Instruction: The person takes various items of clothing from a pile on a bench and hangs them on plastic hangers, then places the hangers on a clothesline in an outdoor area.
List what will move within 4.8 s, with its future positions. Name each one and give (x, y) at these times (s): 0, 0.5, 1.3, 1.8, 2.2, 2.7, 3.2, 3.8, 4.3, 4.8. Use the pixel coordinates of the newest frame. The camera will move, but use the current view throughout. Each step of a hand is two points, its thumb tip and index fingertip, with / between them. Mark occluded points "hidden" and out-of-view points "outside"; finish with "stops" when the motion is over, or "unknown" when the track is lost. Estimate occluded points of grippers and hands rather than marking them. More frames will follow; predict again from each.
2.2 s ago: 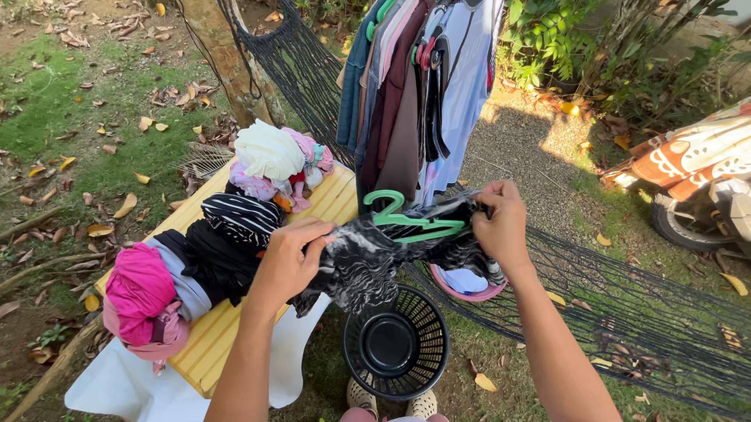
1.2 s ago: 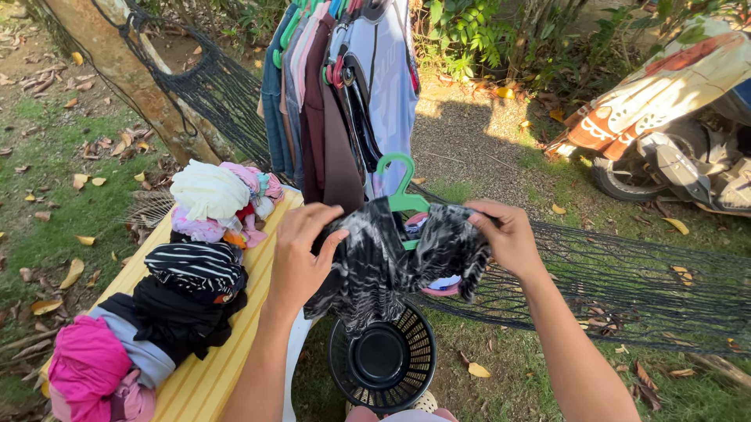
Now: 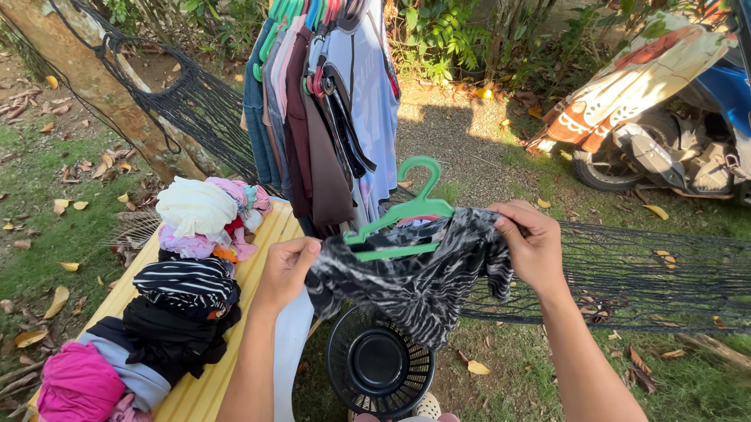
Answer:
black and grey tie-dye shirt: (413, 281) (366, 298) (344, 294) (322, 287) (357, 256) (413, 244) (482, 250) (498, 244) (464, 235) (476, 193)
green plastic hanger: (413, 211) (392, 226) (354, 220) (367, 209) (391, 181) (477, 150) (516, 176) (523, 134) (500, 114) (505, 80)
left hand: (316, 244)/(321, 250) (318, 264)/(314, 264) (285, 268)/(286, 258) (288, 247)/(291, 235) (309, 207)/(306, 203) (358, 193)/(345, 165) (387, 214)/(369, 204) (414, 149)/(412, 144) (383, 113)/(380, 112) (394, 83)/(392, 82)
right hand: (494, 220)/(490, 211) (471, 230)/(466, 223) (453, 233)/(456, 208) (445, 218)/(437, 201) (462, 210)/(460, 194) (551, 183)/(553, 176) (606, 208)/(612, 196) (664, 180)/(658, 154) (616, 214)/(617, 195) (611, 145)/(615, 139)

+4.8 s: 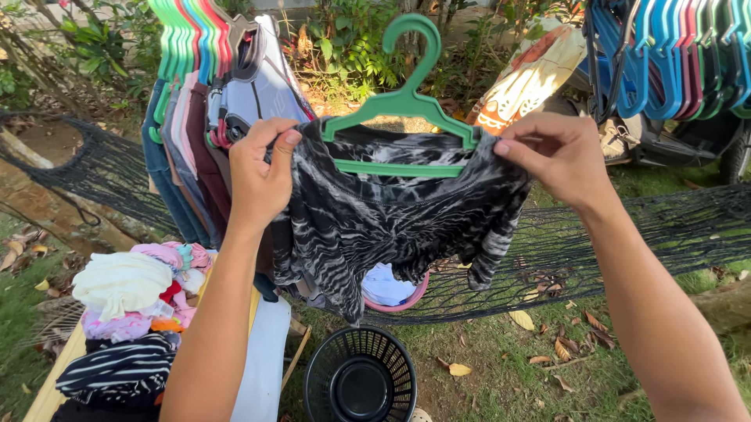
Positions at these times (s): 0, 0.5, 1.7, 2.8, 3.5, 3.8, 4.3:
black and grey tie-dye shirt: (393, 217) (406, 171) (354, 169) (389, 128) stops
green plastic hanger: (402, 105) (401, 1) (391, 46) stops
black and white striped shirt: (117, 369) (117, 369) (117, 369) (90, 384) (54, 399) (54, 414) (187, 300)
left hand: (296, 130)/(296, 128) (311, 42)/(298, 19) (320, 261)/(314, 247) outside outside (77, 397)/(94, 369) (153, 328)/(155, 323)
right hand: (501, 148)/(503, 142) (460, 38)/(467, 33) (330, 266)/(343, 269) (153, 393)/(130, 339) (39, 355)/(28, 350) (10, 332)/outside (267, 196)/(260, 212)

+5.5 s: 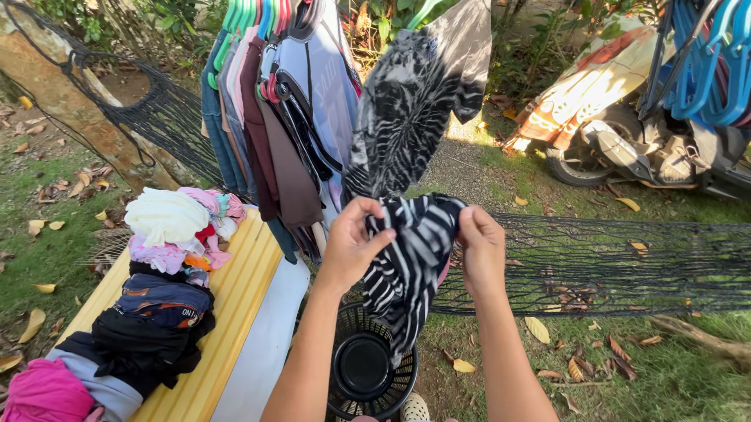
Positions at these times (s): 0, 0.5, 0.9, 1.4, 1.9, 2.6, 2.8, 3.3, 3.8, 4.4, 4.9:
black and grey tie-dye shirt: (413, 103) (413, 103) (413, 103) (413, 103) (413, 103) (413, 103) (413, 103) (413, 103) (413, 103) (352, 121) (322, 117)
green plastic hanger: (422, 12) (422, 12) (422, 12) (422, 12) (422, 12) (422, 12) (422, 12) (422, 12) (422, 12) outside outside
black and white striped shirt: (408, 258) (430, 248) (409, 248) (396, 228) (416, 214) (425, 237) (420, 228) (358, 272) (305, 294) (306, 270) (271, 279)
black plastic hanger: hidden hidden hidden hidden hidden hidden hidden hidden (671, 4) (371, 1) outside
left hand: (396, 236)/(383, 216) (344, 219)/(331, 220) (407, 233)/(378, 219) (352, 221)/(344, 209) (357, 238)/(346, 220) (320, 232)/(339, 226) (317, 215)/(328, 201) (379, 220)/(384, 209) (340, 220)/(344, 213) (318, 228)/(320, 221) (287, 250)/(301, 236)
right hand: (462, 210)/(451, 219) (518, 179)/(498, 184) (450, 169)/(452, 164) (468, 141)/(484, 147) (498, 123)/(513, 137) (580, 136)/(581, 157) (525, 150)/(538, 162) (661, 49)/(693, 26) (669, 49)/(672, 38) (365, 37)/(374, 13) (348, 14)/outside

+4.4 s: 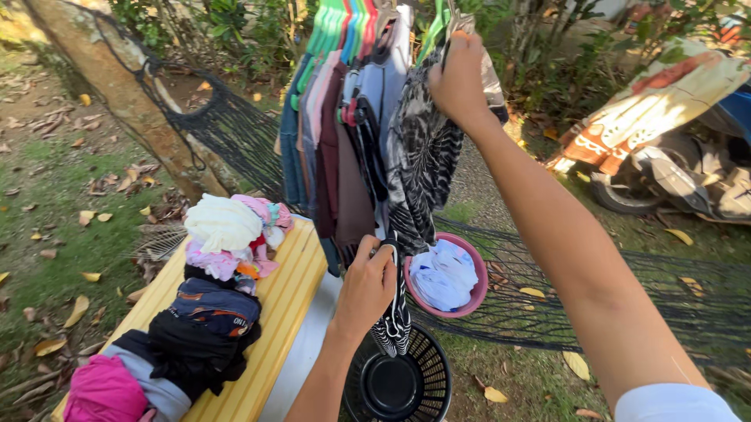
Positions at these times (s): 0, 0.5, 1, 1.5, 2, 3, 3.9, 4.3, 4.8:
black and grey tie-dye shirt: (420, 147) (381, 140) (400, 143) stops
green plastic hanger: (434, 29) (392, 26) (398, 42) stops
black and white striped shirt: (393, 311) (359, 314) (333, 299) (358, 279) (418, 342) (419, 356) (378, 292) (393, 271) (392, 287)
black plastic hanger: (453, 29) (426, 19) (480, 243) (416, 273) (454, 294) (443, 262) (383, 254) (386, 251) (416, 236)
left hand: (391, 259)/(393, 252) (355, 277)/(370, 264) (322, 248)/(343, 225) (386, 290)/(385, 270) (426, 299)/(417, 287) (428, 302)/(424, 289) (339, 294)/(341, 278) (352, 277)/(356, 263) (354, 281)/(338, 250)
right hand: (442, 64)/(455, 41) (428, 41)/(437, 24) (482, 259)/(479, 259) (425, 292)/(419, 285) (456, 306)/(443, 305) (415, 329)/(416, 285) (454, 263)/(443, 232) (438, 295)/(428, 270) (489, 245)/(484, 240)

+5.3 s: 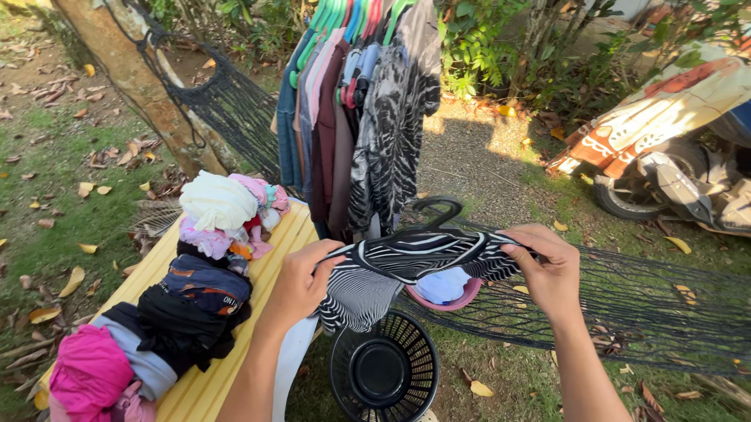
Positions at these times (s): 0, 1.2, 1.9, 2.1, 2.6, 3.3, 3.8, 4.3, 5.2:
black and white striped shirt: (393, 272) (452, 290) (508, 184) (518, 169) (469, 135) (425, 116) (420, 136) stops
black plastic hanger: (425, 231) (492, 201) (583, 11) outside (492, 12) (459, 15) stops
blue plastic hanger: hidden hidden hidden hidden hidden hidden hidden outside (520, 182)
left hand: (340, 259)/(343, 250) (389, 209)/(392, 197) (438, 177)/(425, 132) (414, 191)/(404, 150) (384, 209)/(374, 171) (366, 235)/(353, 199) (421, 231)/(416, 194) (484, 233)/(484, 206) (365, 252)/(357, 234)
right hand: (505, 247)/(505, 233) (577, 247)/(575, 237) (649, 91)/(672, 99) (626, 60)/(645, 70) (511, 86)/(523, 77) (366, 205)/(366, 154) (556, 125)/(566, 126) outside (510, 194)/(511, 187)

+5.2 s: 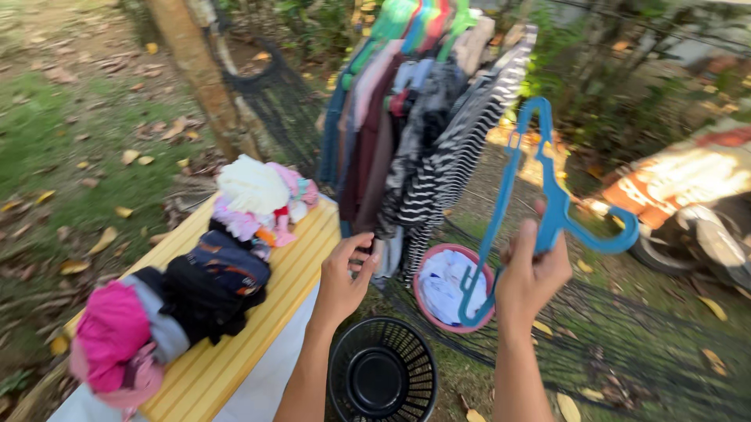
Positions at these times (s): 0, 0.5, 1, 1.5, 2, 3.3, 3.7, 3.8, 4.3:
blue plastic hanger: (542, 211) (350, 237) (294, 234) (305, 216) (319, 209) (499, 212) (477, 227) (468, 225) (460, 253)
navy patterned underwear: (230, 263) (230, 263) (209, 248) (200, 216) (288, 247) (411, 285) (410, 315) (414, 324) (434, 320)
left hand: (377, 256)/(371, 237) (258, 285)/(245, 281) (247, 279)/(230, 252) (182, 204)/(188, 215) (246, 205)/(266, 212) (312, 276)/(330, 259) (343, 261)/(329, 265) (374, 273)/(357, 268) (438, 284)/(429, 272)
right hand: (529, 221)/(532, 215) (348, 259)/(346, 247) (292, 252)/(291, 239) (298, 234)/(300, 233) (308, 246)/(312, 229) (488, 248)/(488, 238) (465, 281)/(461, 257) (462, 282)/(461, 262) (469, 284)/(468, 262)

